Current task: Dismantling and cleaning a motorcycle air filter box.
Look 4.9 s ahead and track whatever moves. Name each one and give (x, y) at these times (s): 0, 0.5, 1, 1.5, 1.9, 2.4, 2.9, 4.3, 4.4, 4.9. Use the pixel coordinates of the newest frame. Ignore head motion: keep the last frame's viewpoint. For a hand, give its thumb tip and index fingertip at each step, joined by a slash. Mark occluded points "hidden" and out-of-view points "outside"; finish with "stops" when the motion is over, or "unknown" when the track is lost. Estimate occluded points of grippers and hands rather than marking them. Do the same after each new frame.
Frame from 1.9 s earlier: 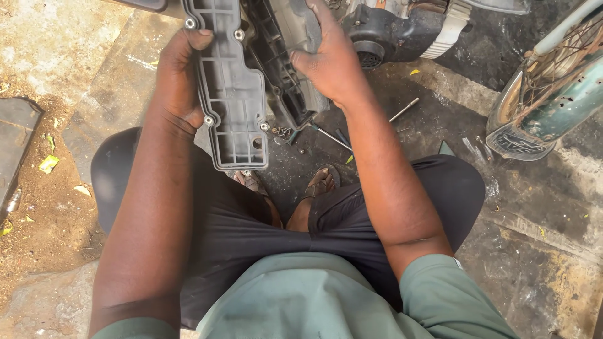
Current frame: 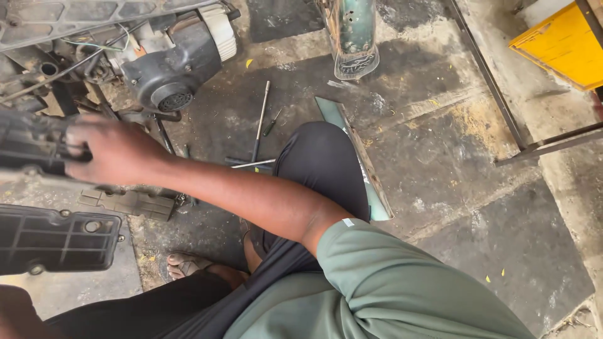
deep grey air filter box housing: (28, 143) (26, 167) outside outside outside outside outside (101, 174) (99, 167) (155, 126)
thin black rubber gasket: hidden hidden (43, 186) (93, 100) (128, 39) (142, 28) (167, 17) hidden hidden hidden
left hand: (8, 231)/(3, 217) (46, 199)/(60, 175) outside outside outside outside outside (77, 196)/(121, 170) (83, 188)/(29, 167) (14, 212)/outside
right hand: (70, 170)/(75, 149) (66, 189)/(77, 167) (64, 200)/(75, 188) (124, 38)/(127, 28) (123, 48)/(162, 56) (154, 42)/(165, 29) (190, 16)/(200, 2) (152, 190)/(113, 210) (148, 196)/(122, 174) (206, 137)/(185, 96)

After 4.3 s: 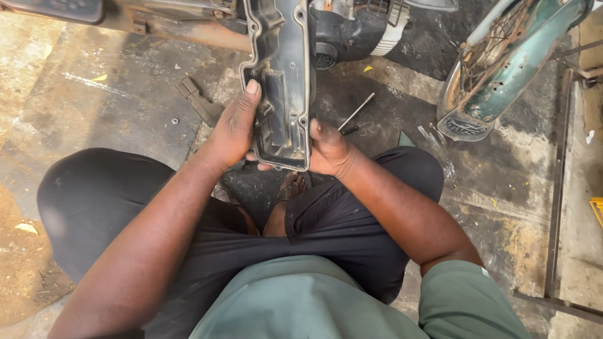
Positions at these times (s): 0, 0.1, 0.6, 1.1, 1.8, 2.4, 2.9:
deep grey air filter box housing: (280, 80) (285, 75) (306, 70) (311, 62) (321, 67) (299, 56) (305, 68)
left hand: (252, 84)/(277, 87) (267, 82)/(236, 40) (188, 64)/(154, 37) (188, 57)/(155, 33) (204, 43)/(203, 40) (136, 34)/(143, 34) (136, 38)/(129, 34)
right hand: (320, 119)/(266, 113) (312, 121)/(283, 91) (335, 105)/(347, 63) (339, 98)/(357, 56) (362, 56)/(311, 68) (315, 99)/(329, 47) (332, 104)/(344, 61)

